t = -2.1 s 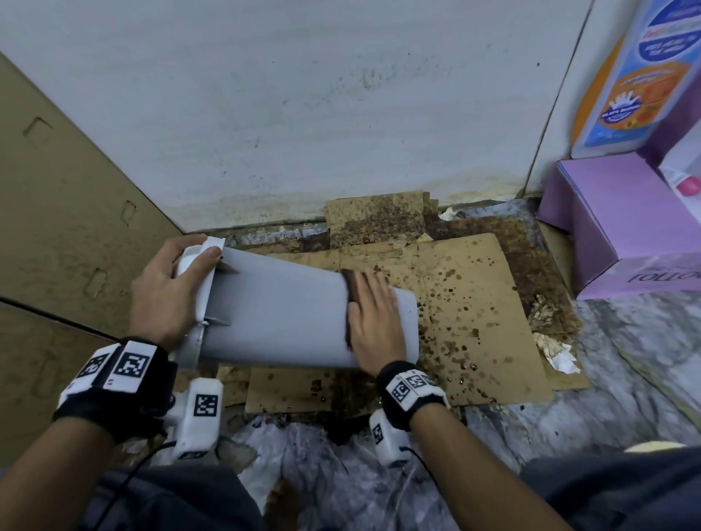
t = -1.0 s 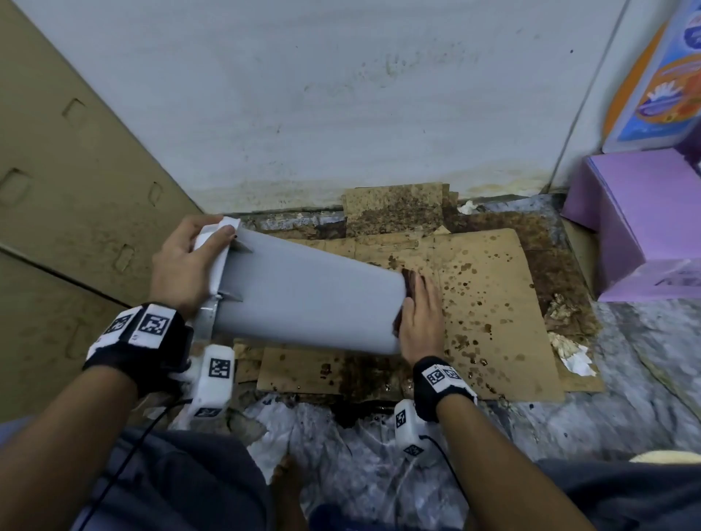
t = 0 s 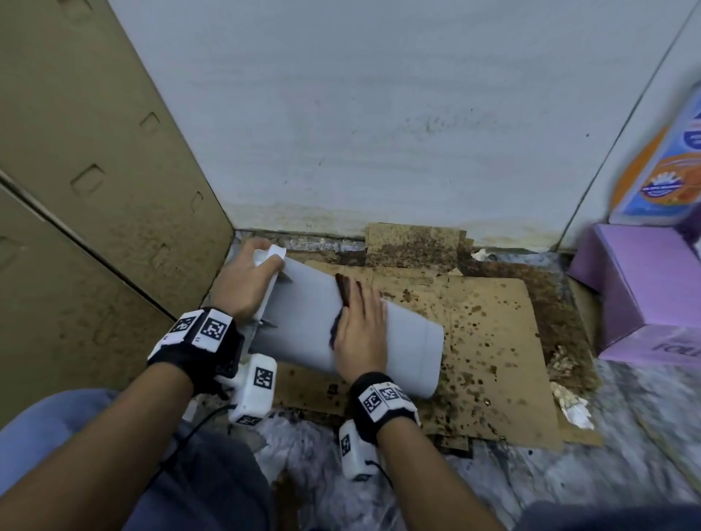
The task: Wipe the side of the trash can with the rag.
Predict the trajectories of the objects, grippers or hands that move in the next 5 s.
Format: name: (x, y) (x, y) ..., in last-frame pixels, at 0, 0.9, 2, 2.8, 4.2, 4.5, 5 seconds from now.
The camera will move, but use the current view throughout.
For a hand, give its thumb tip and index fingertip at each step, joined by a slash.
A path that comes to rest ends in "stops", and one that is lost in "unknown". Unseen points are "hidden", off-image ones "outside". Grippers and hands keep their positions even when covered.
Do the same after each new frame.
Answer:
grey pedal trash can with white lid: (334, 325) (324, 340) (372, 303) (361, 318) (348, 319) (347, 318) (341, 317)
dark brown rag: (342, 304) (381, 305) (328, 277) (337, 295) (387, 345) (392, 341) (402, 357)
left hand: (283, 253)/(274, 245) (270, 283)/(257, 271) (322, 260)/(313, 234) (332, 256)/(312, 240) (311, 267)/(295, 250) (313, 259)/(298, 246) (303, 263)/(291, 251)
right hand: (347, 306)/(353, 280) (393, 297)/(386, 276) (341, 281)/(339, 254) (345, 290)/(345, 271) (400, 341)/(396, 329) (399, 334)/(397, 324) (413, 352)/(412, 340)

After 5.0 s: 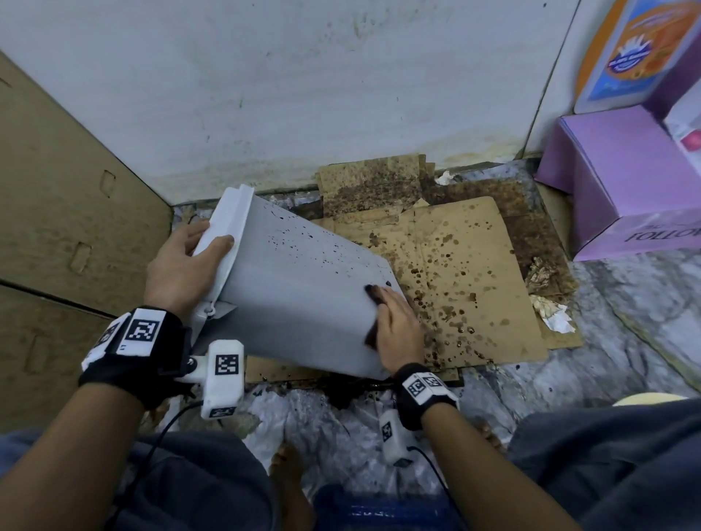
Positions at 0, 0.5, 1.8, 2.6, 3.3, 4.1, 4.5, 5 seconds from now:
grey pedal trash can with white lid: (294, 287) (294, 286) (296, 291) (304, 292) (298, 284) (290, 285) (290, 294) (284, 306)
dark brown rag: (373, 311) (346, 305) (255, 285) (264, 287) (332, 300) (357, 316) (400, 319) (282, 285)
left hand: (228, 235)/(213, 222) (220, 240)/(208, 227) (238, 265)/(223, 230) (245, 273)/(225, 235) (241, 261)/(223, 224) (231, 248)/(214, 216) (230, 276)/(209, 240) (243, 311)/(213, 265)
right hand: (384, 304)/(382, 290) (353, 303)/(352, 283) (257, 280)/(258, 248) (268, 282)/(271, 247) (334, 299)/(338, 272) (364, 316)/(364, 291) (408, 324)/(407, 305) (293, 285)/(288, 258)

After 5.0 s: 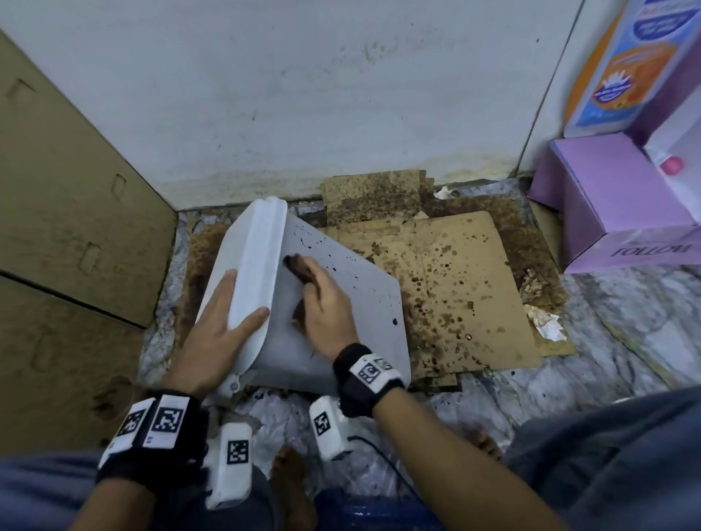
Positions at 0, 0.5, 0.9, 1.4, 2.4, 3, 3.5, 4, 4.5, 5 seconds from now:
grey pedal trash can with white lid: (300, 304) (311, 309) (309, 312) (318, 311) (307, 312) (305, 310) (305, 312) (299, 318) (302, 317) (306, 314)
dark brown rag: (298, 285) (293, 300) (296, 285) (332, 295) (367, 307) (367, 317) (419, 358) (322, 259) (309, 265) (299, 262)
left hand: (264, 307)/(234, 264) (270, 298)/(249, 274) (284, 289)/(240, 262) (288, 289)/(248, 262) (263, 289)/(231, 266) (258, 291)/(229, 270) (257, 294)/(229, 272) (270, 278)/(239, 246) (282, 268)/(247, 234) (279, 268)/(248, 232)
right hand: (309, 285)/(304, 260) (294, 304)/(300, 269) (298, 295)/(306, 261) (332, 299)/(338, 271) (369, 309)/(377, 288) (369, 322)/(377, 298) (425, 361)/(428, 350) (327, 259)/(326, 235) (312, 274)/(317, 243) (300, 272)/(307, 239)

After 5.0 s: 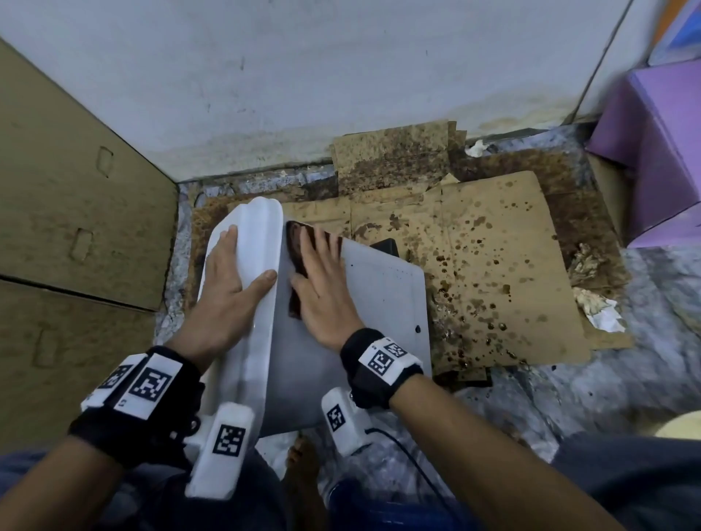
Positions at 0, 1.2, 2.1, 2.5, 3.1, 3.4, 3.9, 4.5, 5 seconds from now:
grey pedal trash can with white lid: (307, 323) (294, 322) (301, 318) (306, 318) (303, 321) (298, 329) (307, 333) (315, 285) (305, 293)
dark brown rag: (296, 258) (327, 254) (396, 277) (356, 273) (416, 265) (394, 240) (304, 237) (295, 227) (297, 215)
left hand: (270, 269)/(231, 224) (250, 267)/(218, 233) (256, 245)/(229, 210) (257, 248)/(226, 212) (249, 253)/(213, 226) (253, 275)/(207, 244) (257, 258)/(223, 193) (261, 280)/(217, 201) (273, 286)/(226, 207)
right hand: (297, 272)/(305, 228) (334, 266)/(330, 232) (392, 281)/(402, 260) (355, 290)/(359, 256) (424, 276)/(425, 257) (403, 251)/(399, 228) (322, 255)/(310, 215) (300, 258)/(294, 208) (305, 226)/(298, 191)

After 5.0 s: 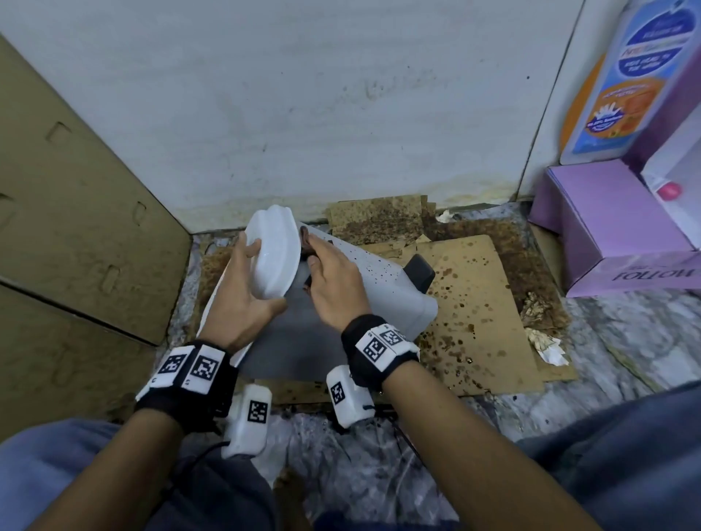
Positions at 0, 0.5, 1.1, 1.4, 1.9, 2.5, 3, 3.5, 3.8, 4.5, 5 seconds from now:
grey pedal trash can with white lid: (309, 304) (313, 312) (317, 314) (317, 314) (320, 314) (324, 315) (320, 314) (322, 312) (324, 311) (310, 313) (312, 316)
dark brown rag: (307, 250) (305, 259) (323, 287) (357, 290) (367, 294) (371, 289) (391, 308) (417, 318) (463, 322) (414, 332) (459, 254)
left hand: (287, 297)/(258, 242) (284, 239)/(257, 237) (271, 253)/(241, 233) (274, 252)/(262, 233) (269, 254)/(252, 232) (271, 251)/(247, 230) (264, 248)/(241, 229) (267, 243)/(243, 226) (267, 243)/(243, 225) (247, 244)/(232, 234) (248, 252)/(230, 238)
right hand: (312, 257)/(308, 234) (314, 264)/(305, 249) (331, 301)/(327, 275) (362, 299)/(360, 276) (378, 307)/(375, 284) (378, 300)/(378, 281) (400, 325)/(401, 302) (428, 344)/(427, 312) (469, 332)/(472, 314) (419, 354)/(416, 329) (472, 255)/(480, 236)

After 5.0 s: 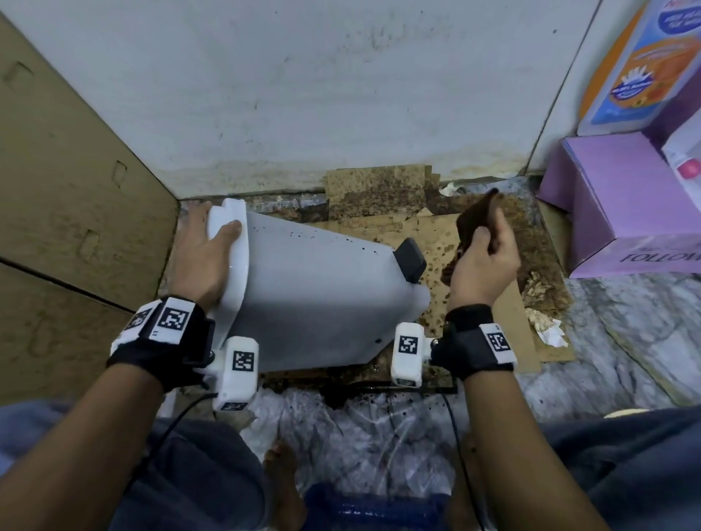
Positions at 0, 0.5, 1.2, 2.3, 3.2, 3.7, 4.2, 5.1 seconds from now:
grey pedal trash can with white lid: (307, 290) (311, 298) (303, 304) (315, 307) (308, 314) (302, 317) (310, 317) (299, 311)
dark brown rag: (471, 228) (261, 236) (273, 267) (353, 255) (307, 241) (340, 264) (407, 221) (396, 278)
left hand: (235, 218)/(216, 201) (239, 243)/(213, 214) (219, 258)/(206, 227) (258, 251)/(221, 228) (264, 263)/(229, 236) (241, 281)/(213, 249) (248, 283)/(218, 252) (226, 276)/(204, 246)
right hand: (485, 230)/(496, 208) (273, 262)/(270, 227) (293, 298)/(261, 270) (363, 265)/(355, 249) (324, 260)/(310, 229) (352, 268)/(341, 256) (417, 212)/(405, 206) (413, 281)/(400, 282)

